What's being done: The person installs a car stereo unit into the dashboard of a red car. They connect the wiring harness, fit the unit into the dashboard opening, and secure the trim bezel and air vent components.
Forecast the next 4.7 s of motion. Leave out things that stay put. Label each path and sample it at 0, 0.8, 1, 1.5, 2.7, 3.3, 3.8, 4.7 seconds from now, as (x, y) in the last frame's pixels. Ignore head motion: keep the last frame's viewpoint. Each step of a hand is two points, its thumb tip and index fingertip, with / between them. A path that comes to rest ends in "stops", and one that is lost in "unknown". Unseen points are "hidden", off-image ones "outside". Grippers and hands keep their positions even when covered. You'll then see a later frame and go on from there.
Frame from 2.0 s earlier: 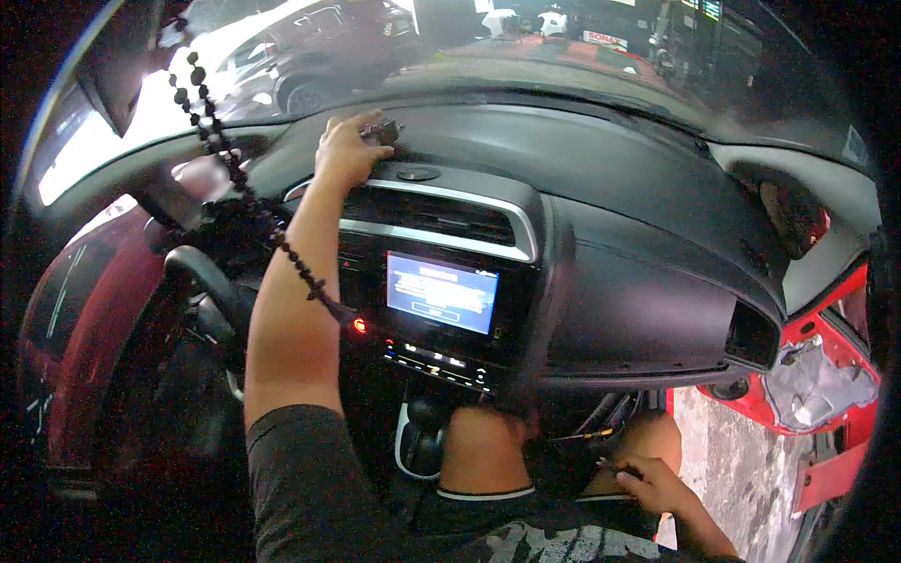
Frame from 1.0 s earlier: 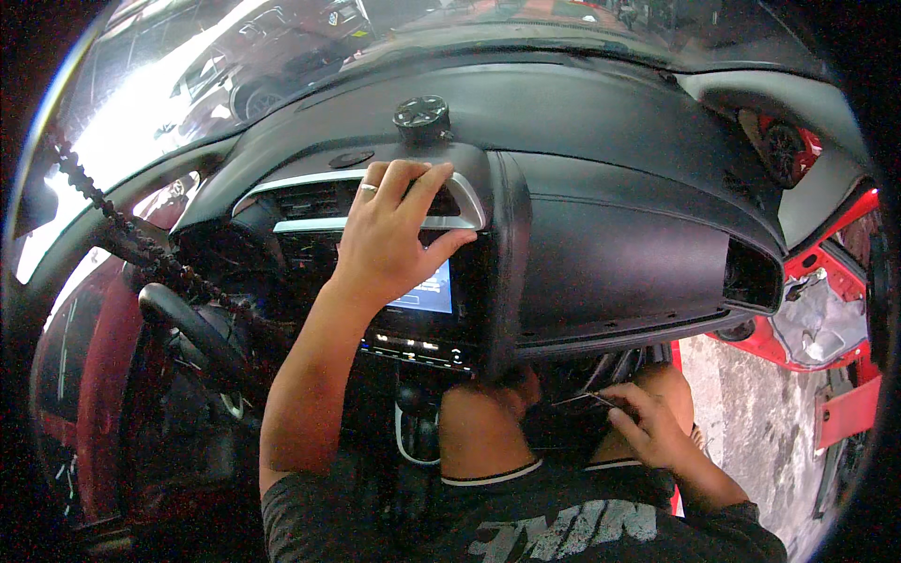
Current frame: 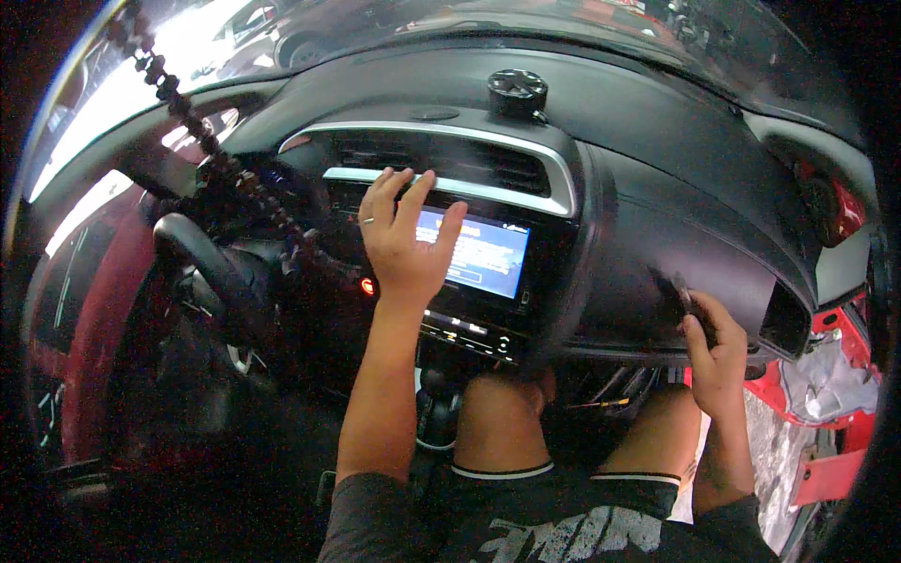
small dark pry tool: (686, 300) (685, 310) (686, 309) (682, 310) (691, 324) (629, 256) (594, 234) (593, 231)
left hand: (461, 208)/(433, 179) (465, 208)/(437, 177) (467, 208)/(438, 176) (467, 208)/(438, 178) (460, 208)/(433, 179) (551, 218)/(568, 148) (542, 213)/(560, 149) (542, 211)/(561, 148)
right hand: (692, 320)/(690, 298) (692, 328)/(690, 311) (692, 329)/(690, 312) (691, 329)/(689, 311) (690, 339)/(687, 321) (640, 279)/(631, 248) (613, 258)/(605, 227) (615, 256)/(604, 224)

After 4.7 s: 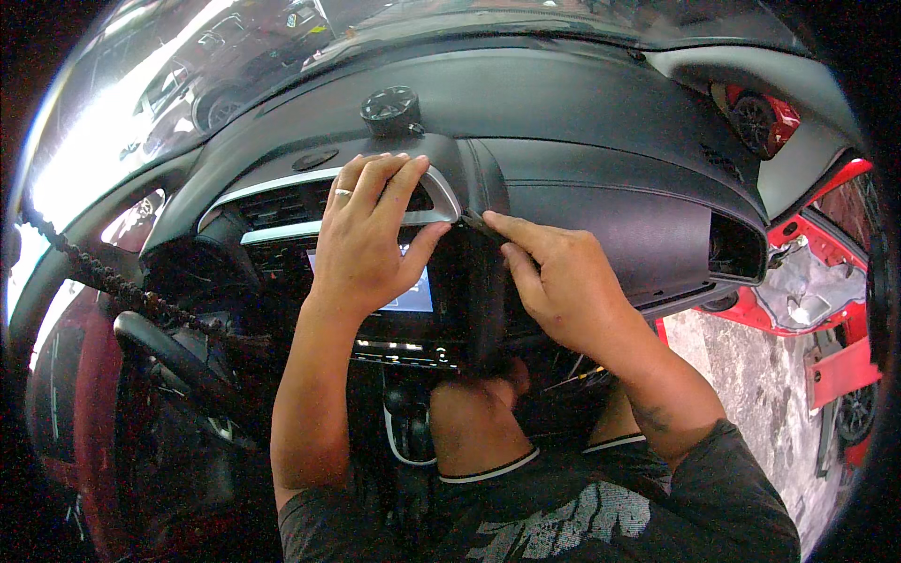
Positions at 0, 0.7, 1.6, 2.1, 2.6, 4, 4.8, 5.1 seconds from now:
small dark pry tool: (483, 228) (480, 223) (541, 177) (291, 146) (260, 173) (271, 167) (269, 181) (268, 188)
left hand: (432, 223)/(427, 158) (429, 224)/(426, 159) (349, 241)/(317, 216) (221, 209)/(219, 182) (233, 204)/(241, 198) (242, 202)/(246, 189) stops
right hand: (511, 246)/(495, 217) (515, 245)/(493, 212) (568, 190)/(549, 172) (318, 134)/(309, 134) (278, 155)/(285, 153) (265, 164)/(289, 142) (257, 182)/(297, 162) (265, 200)/(295, 158)

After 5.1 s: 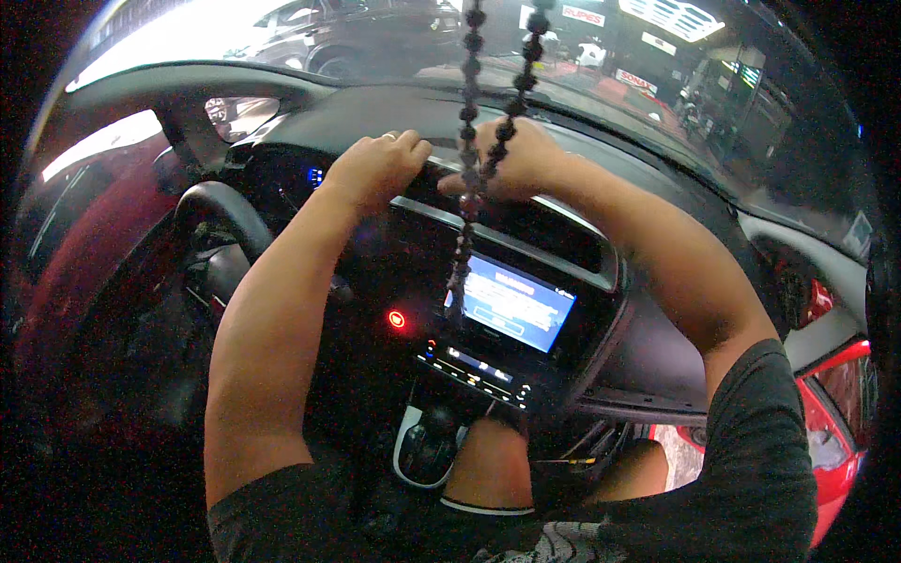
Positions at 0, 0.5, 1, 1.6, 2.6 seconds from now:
small dark pry tool: (445, 169) (489, 205) (513, 212) (548, 235) (595, 245)
silver-trimmed air vent panel: (496, 215) (499, 209) (498, 211) (503, 211) (469, 189)
left hand: (398, 162)/(406, 152) (388, 152)/(398, 142) (393, 159)/(403, 148) (388, 157)/(398, 144) (550, 217)/(557, 209)
right hand: (444, 178)/(477, 160) (498, 192)/(513, 183) (534, 207)/(545, 200) (558, 221)/(571, 207) (608, 245)/(622, 234)

